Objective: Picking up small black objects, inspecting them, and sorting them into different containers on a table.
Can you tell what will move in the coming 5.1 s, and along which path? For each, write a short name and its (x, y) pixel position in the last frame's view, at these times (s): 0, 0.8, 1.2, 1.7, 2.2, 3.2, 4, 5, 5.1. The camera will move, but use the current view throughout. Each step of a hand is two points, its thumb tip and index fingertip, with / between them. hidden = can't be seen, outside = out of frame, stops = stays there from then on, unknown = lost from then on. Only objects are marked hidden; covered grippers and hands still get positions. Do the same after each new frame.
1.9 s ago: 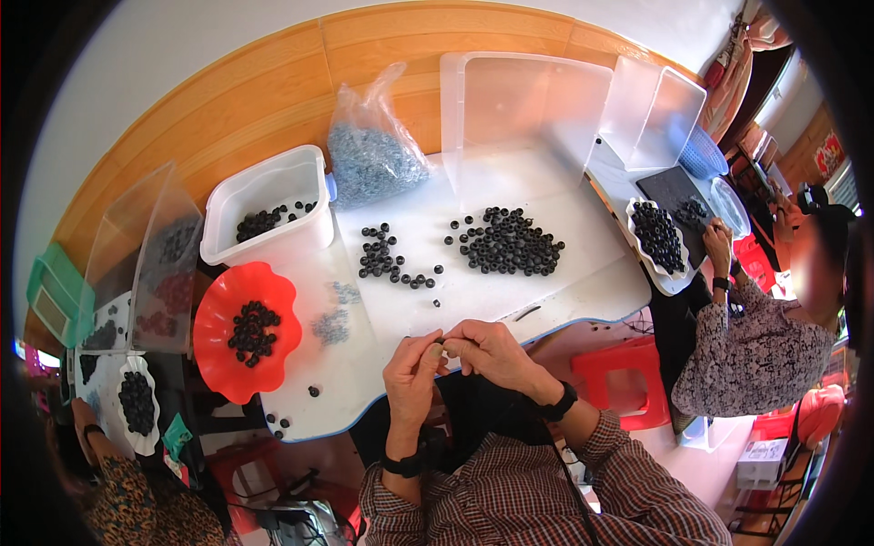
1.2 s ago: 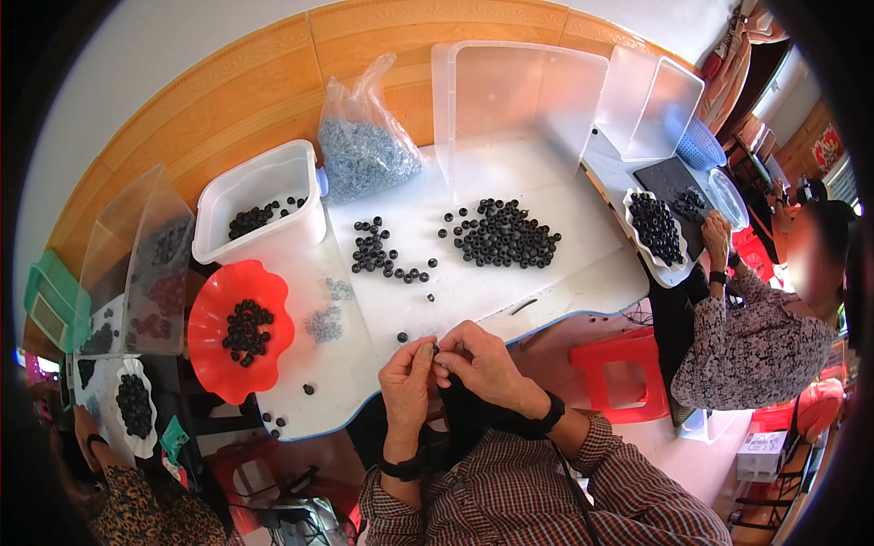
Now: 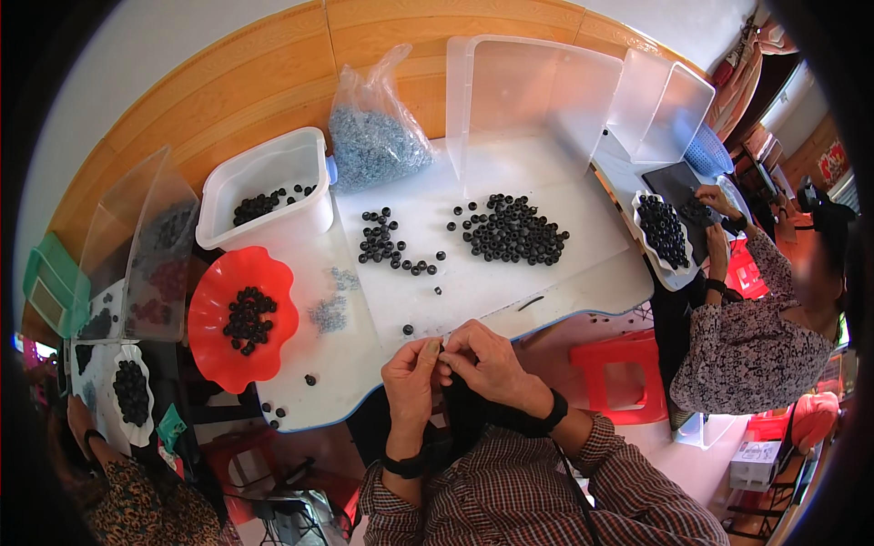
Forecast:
round black plastic cap: (441, 348) (447, 353) (447, 354) (446, 356) (446, 357) (445, 356) (429, 353) (402, 353) (399, 352)
tiny black insert: hidden hidden hidden hidden hidden hidden (445, 349) (404, 288) (404, 288)
left hand: (432, 343)/(441, 341) (438, 347)/(445, 346) (441, 353)/(447, 351) (437, 346)/(444, 346) (438, 349)/(444, 349) (438, 349)/(447, 348) (418, 346)/(427, 344) (388, 351)/(400, 341) (383, 351)/(397, 341)
right hand: (446, 355)/(456, 347) (454, 363)/(459, 352) (454, 367)/(461, 361) (449, 360)/(453, 353) (452, 365)/(461, 356) (455, 365)/(458, 357) (454, 357)/(463, 348) (443, 309)/(443, 308) (440, 309)/(439, 307)

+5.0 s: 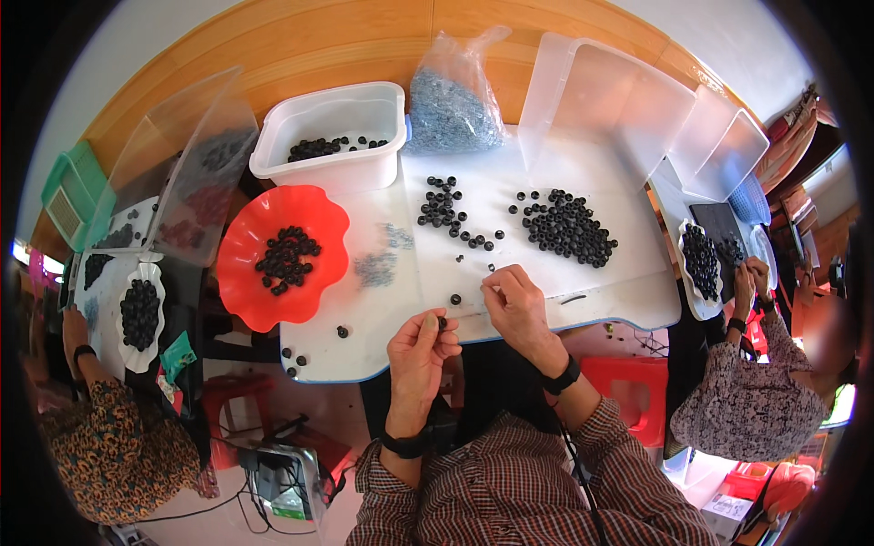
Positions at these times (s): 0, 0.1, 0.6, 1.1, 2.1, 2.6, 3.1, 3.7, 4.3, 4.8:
round black plastic cap: (442, 322) (439, 321) (428, 325) (410, 332) (404, 335) (401, 336) (395, 335) (408, 338) (432, 342) (431, 339)
left hand: (429, 317)/(442, 310) (424, 317)/(440, 309) (414, 320)/(429, 314) (396, 329)/(410, 321) (389, 331)/(402, 322) (386, 332)/(400, 323) (381, 330)/(395, 322) (396, 334)/(407, 325) (421, 337)/(434, 330) (418, 333)/(434, 326)
right hand: (490, 287)/(492, 286) (488, 286)/(488, 284) (454, 290)/(451, 286) (416, 287)/(398, 275) (405, 301)/(403, 293) (404, 303)/(397, 294) (405, 310)/(405, 302) (420, 340)/(424, 333) (439, 345)/(445, 338) (488, 300)/(489, 294)

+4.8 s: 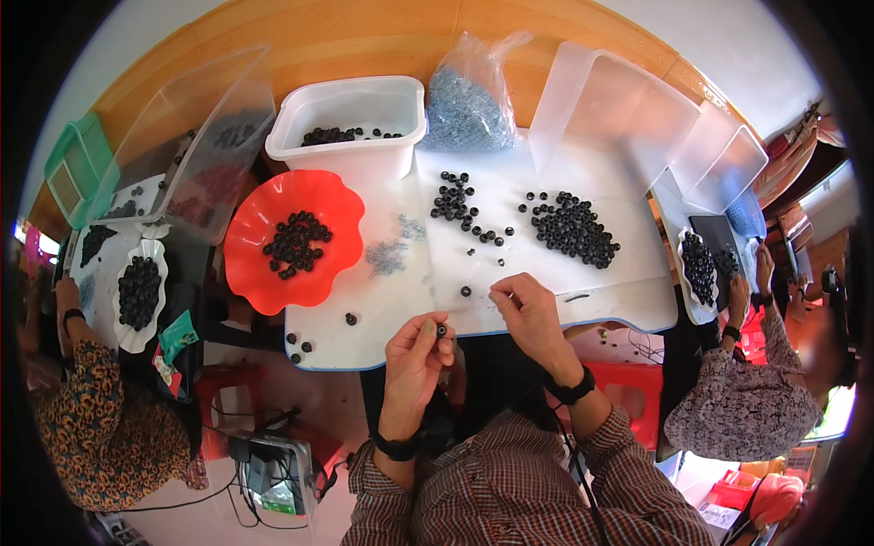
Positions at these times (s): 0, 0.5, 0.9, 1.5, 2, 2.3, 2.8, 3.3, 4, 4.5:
round black plastic cap: (441, 329) (444, 331) (455, 320) (471, 314) (475, 314) (476, 316) hidden hidden hidden hidden
tiny black insert: (501, 262) (502, 272) (503, 279) (483, 313) (482, 313) (482, 315) hidden hidden hidden hidden
left hand: (429, 323)/(444, 316) (432, 325)/(447, 318) (442, 314)/(457, 307) (457, 307)/(473, 300) (464, 306)/(475, 299) (463, 310)/(474, 300) (468, 313)/(472, 306) (471, 323)/(477, 316) (413, 300)/(417, 288) (313, 260)/(302, 248)
right hand: (497, 294)/(498, 288) (504, 266)/(505, 260) (503, 285)/(508, 279) (485, 321)/(491, 312) (484, 322)/(488, 311) (483, 323)/(488, 313) (478, 325)/(484, 315) (481, 335)/(481, 321) (494, 305)/(492, 297) (488, 288)/(486, 282)

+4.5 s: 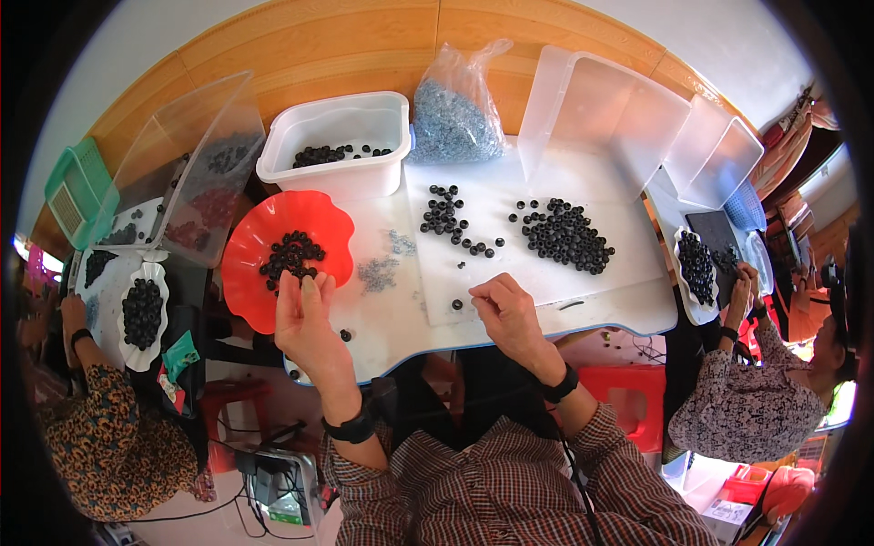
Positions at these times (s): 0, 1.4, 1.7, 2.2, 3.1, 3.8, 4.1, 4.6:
round black plastic cap: (457, 304) (409, 336) (404, 335) (400, 337) (420, 338) (429, 341) stops
left hand: (304, 281)/(294, 268) (416, 339)/(412, 327) (396, 337)/(399, 322) (394, 341)/(398, 323) (413, 340)/(417, 323) (422, 342)/(430, 328) stops
right hand: (479, 300)/(476, 294) (463, 306)/(459, 300) (428, 311)/(427, 302) (430, 312)/(430, 307) (433, 340)/(437, 334) (438, 347)/(443, 339) (441, 345)/(447, 340) (444, 337)/(448, 337)

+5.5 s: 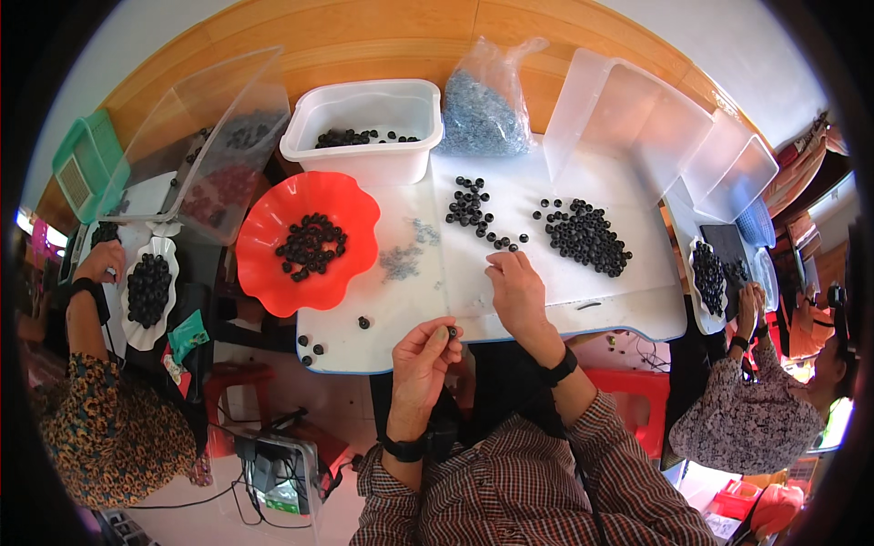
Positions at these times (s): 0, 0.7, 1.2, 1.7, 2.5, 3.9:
right hand: (493, 271)/(492, 261) (508, 306)/(498, 298) (499, 314)/(492, 304) (496, 316)/(490, 305) (499, 322)/(495, 310) (505, 338)/(504, 328)

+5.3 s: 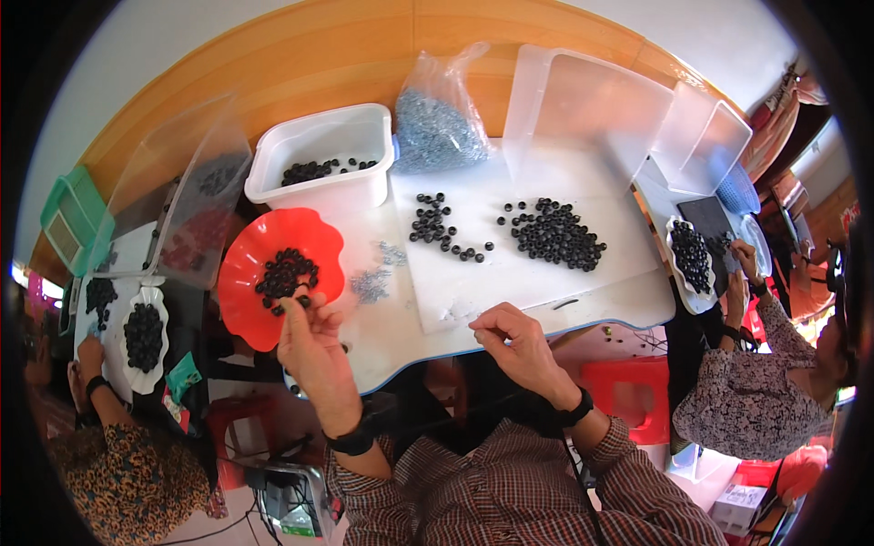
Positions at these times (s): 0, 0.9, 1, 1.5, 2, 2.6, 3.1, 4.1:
round black plastic cap: hidden hidden hidden (493, 288) (483, 324) (487, 324) stops
left hand: (287, 300)/(305, 289) (418, 323)/(428, 314) (424, 324)/(433, 317) (460, 320)/(465, 313) (475, 321)/(482, 316) (481, 317)/(485, 316) (483, 318)/(486, 320) (483, 323)/(487, 324)
right hand: (483, 331)/(479, 326) (517, 235)/(522, 233) (517, 236)/(522, 232) (497, 297)/(498, 283) (491, 330)/(490, 316) (496, 329)/(499, 319) (499, 328)/(505, 325) (503, 325)/(504, 315)

